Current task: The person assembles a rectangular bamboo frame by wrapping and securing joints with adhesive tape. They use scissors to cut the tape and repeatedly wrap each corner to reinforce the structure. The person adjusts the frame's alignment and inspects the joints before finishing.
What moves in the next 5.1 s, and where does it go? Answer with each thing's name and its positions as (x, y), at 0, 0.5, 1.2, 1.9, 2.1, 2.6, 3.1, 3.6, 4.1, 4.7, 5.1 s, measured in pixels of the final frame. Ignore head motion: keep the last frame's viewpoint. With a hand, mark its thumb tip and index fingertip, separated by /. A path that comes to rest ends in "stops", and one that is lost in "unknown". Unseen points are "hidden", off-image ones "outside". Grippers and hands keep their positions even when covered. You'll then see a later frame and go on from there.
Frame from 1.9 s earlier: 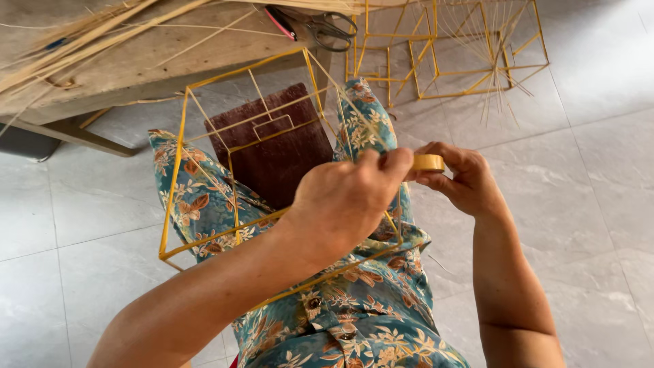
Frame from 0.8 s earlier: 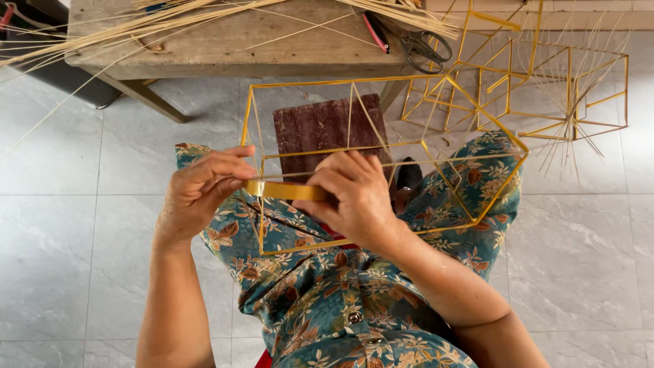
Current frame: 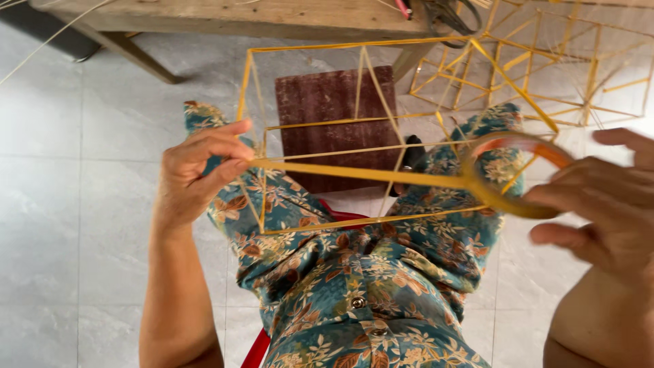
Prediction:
yellow-taped bamboo frame: (383, 138) (392, 141) (446, 121) (415, 131) (415, 135) (431, 142) (456, 149) (470, 152) (508, 152) (492, 132) (502, 115)
roll of yellow tape: (518, 175) (616, 149) (593, 133) (584, 131) stops
left hand: (244, 163)/(244, 155) (257, 157)/(258, 163) (253, 145)/(254, 153) (292, 153)/(289, 152) (329, 152)/(326, 150) (350, 158)/(340, 157) (434, 156)/(416, 151) (437, 151)/(437, 130) (537, 158)/(555, 127) (587, 135)/(553, 140) (566, 143)/(532, 142)
right hand: (531, 234)/(539, 198) (604, 161)/(635, 167) (591, 134)/(601, 141) (400, 151)/(396, 131) (353, 156)/(355, 145) (433, 146)/(431, 124) (439, 152)/(447, 144) (498, 134)/(503, 125) (566, 181)/(565, 171) (531, 175)/(512, 171) (530, 176)/(509, 170)

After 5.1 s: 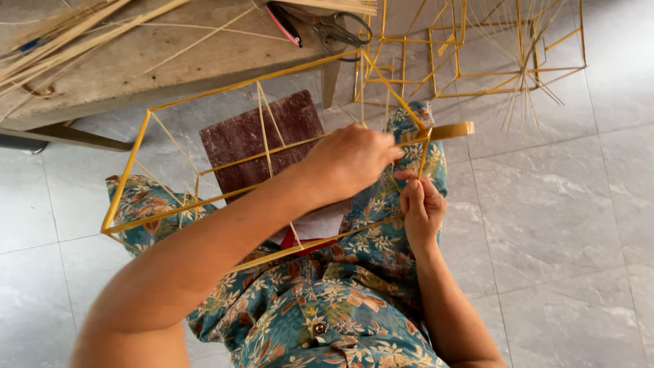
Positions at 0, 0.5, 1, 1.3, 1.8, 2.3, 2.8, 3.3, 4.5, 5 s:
yellow-taped bamboo frame: (271, 164) (273, 147) (276, 114) (273, 109) (268, 120) (276, 165) (262, 185) (269, 173) (264, 155) (255, 153)
roll of yellow tape: (447, 131) (447, 131) (447, 131) (447, 131) (447, 131) (447, 131) (447, 131) (444, 121) (479, 128) (476, 114)
large black scissors: (332, 29) (332, 29) (364, 20) (357, 13) outside outside (480, 220) (475, 222) (436, 209) (430, 196)
left hand: (406, 152)/(386, 155) (304, 46)/(299, 34) (362, 17)/(365, 16) (358, 33)/(365, 15) outside outside (474, 297)/(491, 302) (463, 151)/(472, 126) (446, 133)/(459, 122) (442, 118)/(455, 110)
right hand: (415, 179)/(400, 176) (413, 175)/(399, 171) (415, 170)/(400, 164) (414, 168)/(397, 167) (413, 171)/(397, 165) (422, 183)/(424, 161) (494, 257)/(481, 230) (472, 267)/(475, 210) (426, 234)/(432, 185) (414, 214)/(433, 177)

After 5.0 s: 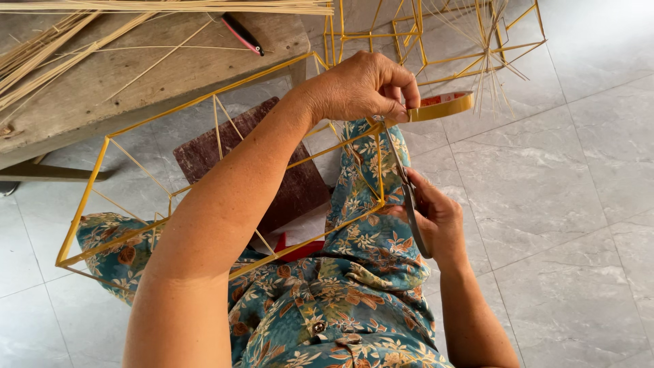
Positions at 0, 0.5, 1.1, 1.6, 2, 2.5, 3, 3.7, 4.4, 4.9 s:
yellow-taped bamboo frame: (230, 172) (216, 192) (210, 210) (197, 207) (227, 232) (145, 240) (175, 212) (135, 325) (190, 278) (159, 352)
roll of yellow tape: (437, 106) (340, 13) (29, 199) outside outside outside outside (118, 256) (75, 333) (323, 355)
large black scissors: (407, 189) (424, 128) (380, 100) (455, 170) (462, 167) (353, 205) (389, 159) (290, 251) (346, 286) outside
left hand: (403, 116)/(413, 106) (314, 20)/(316, 27) (52, 280)/(42, 273) outside outside outside outside outside outside outside
right hand: (393, 209)/(407, 171) (400, 147)/(427, 113) (363, 124)/(367, 94) (419, 176)/(436, 141) (435, 154)/(442, 137) (307, 185)/(300, 165) (365, 175)/(383, 154) (250, 250)/(228, 197) (287, 273)/(307, 223) outside

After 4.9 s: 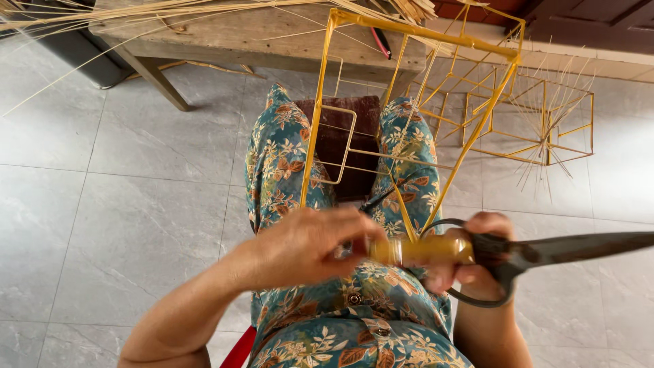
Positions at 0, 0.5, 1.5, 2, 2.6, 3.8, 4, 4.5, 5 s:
yellow-taped bamboo frame: (404, 128) (402, 120) (403, 131) (401, 136) (403, 135) (398, 135) (386, 133) (364, 125) (373, 123)
roll of yellow tape: (421, 250) (411, 182) (522, 219) (495, 190) (479, 181) (515, 202) (508, 199) (498, 176) (515, 178)
large black scissors: (523, 256) (506, 203) (613, 240) (573, 212) (553, 196) (573, 222) (559, 215) (452, 248) (454, 221)
left hand: (357, 252)/(376, 233) (336, 130)/(334, 123) (356, 150)/(344, 142) (370, 147)/(357, 139) (401, 174)/(429, 154) (486, 190)/(484, 188) (474, 192)/(477, 181) (478, 160)/(480, 160) (477, 158)/(489, 169)
right hand: (479, 275)/(470, 214) (458, 217)/(461, 172) (553, 235)/(573, 203) (513, 204)/(544, 177) (502, 194)/(519, 170) (516, 213)/(546, 188) (504, 211)/(540, 188) (437, 270)/(429, 242) (445, 235)/(426, 214)

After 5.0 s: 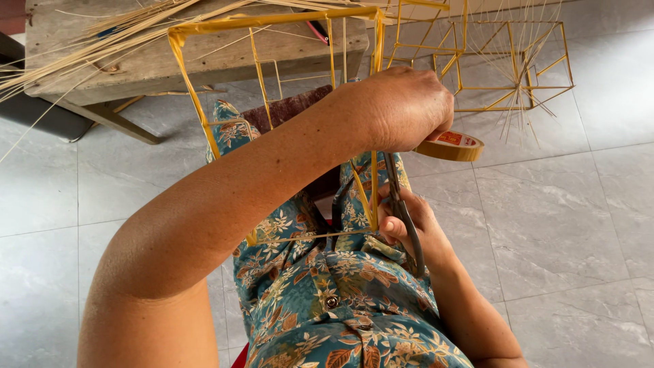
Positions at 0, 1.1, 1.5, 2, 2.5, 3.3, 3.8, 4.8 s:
yellow-taped bamboo frame: (291, 123) (303, 106) (296, 88) (307, 96) (307, 96) (307, 105) (313, 116) (311, 112)
roll of yellow tape: (448, 145) (33, 128) (122, 158) (246, 251) (326, 237) (316, 212) (445, 194) (426, 163)
large black scissors: (399, 204) (413, 97) (401, 44) (472, 150) (413, 230) (401, 205) (529, 217) (481, 176)
left hand: (405, 133)/(420, 142) (122, 187)/(108, 178) (158, 216)/(140, 200) (205, 301)/(208, 281) (248, 232)/(233, 210) (251, 208)/(236, 180) (257, 206)/(233, 170) (308, 210)/(320, 183)
right hand: (386, 224)/(375, 201) (372, 112)/(381, 82) (357, 50)/(356, 24) (431, 145)/(439, 119) (379, 261)/(369, 205) (360, 230)/(356, 178) (459, 214)/(493, 173) (432, 183)/(459, 150)

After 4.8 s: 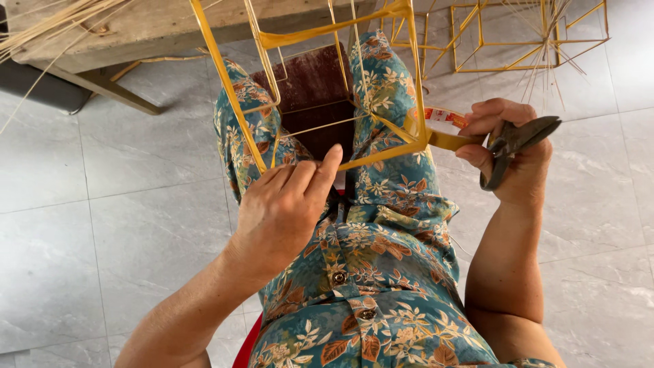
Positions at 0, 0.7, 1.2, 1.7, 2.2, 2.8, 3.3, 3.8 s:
roll of yellow tape: (450, 129) (455, 134) (462, 135) (475, 129) (490, 122) (499, 128) (542, 87) outside
large black scissors: (513, 143) (518, 142) (529, 143) (569, 150) (452, 209) (454, 206) (460, 191) (483, 161)
left hand: (321, 183)/(333, 154) (414, 165)/(419, 144) (443, 144)/(429, 128) (452, 137)/(457, 129) (457, 123)/(467, 115) (460, 142)/(480, 124) (504, 124)/(511, 100) (330, 45)/(313, 26)
right hand: (457, 151)/(489, 114) (460, 152)/(489, 115) (466, 153)/(503, 112) (494, 169)/(544, 122) (441, 248)/(427, 211) (439, 231)/(424, 199) (437, 194)/(432, 183) (429, 152)/(448, 138)

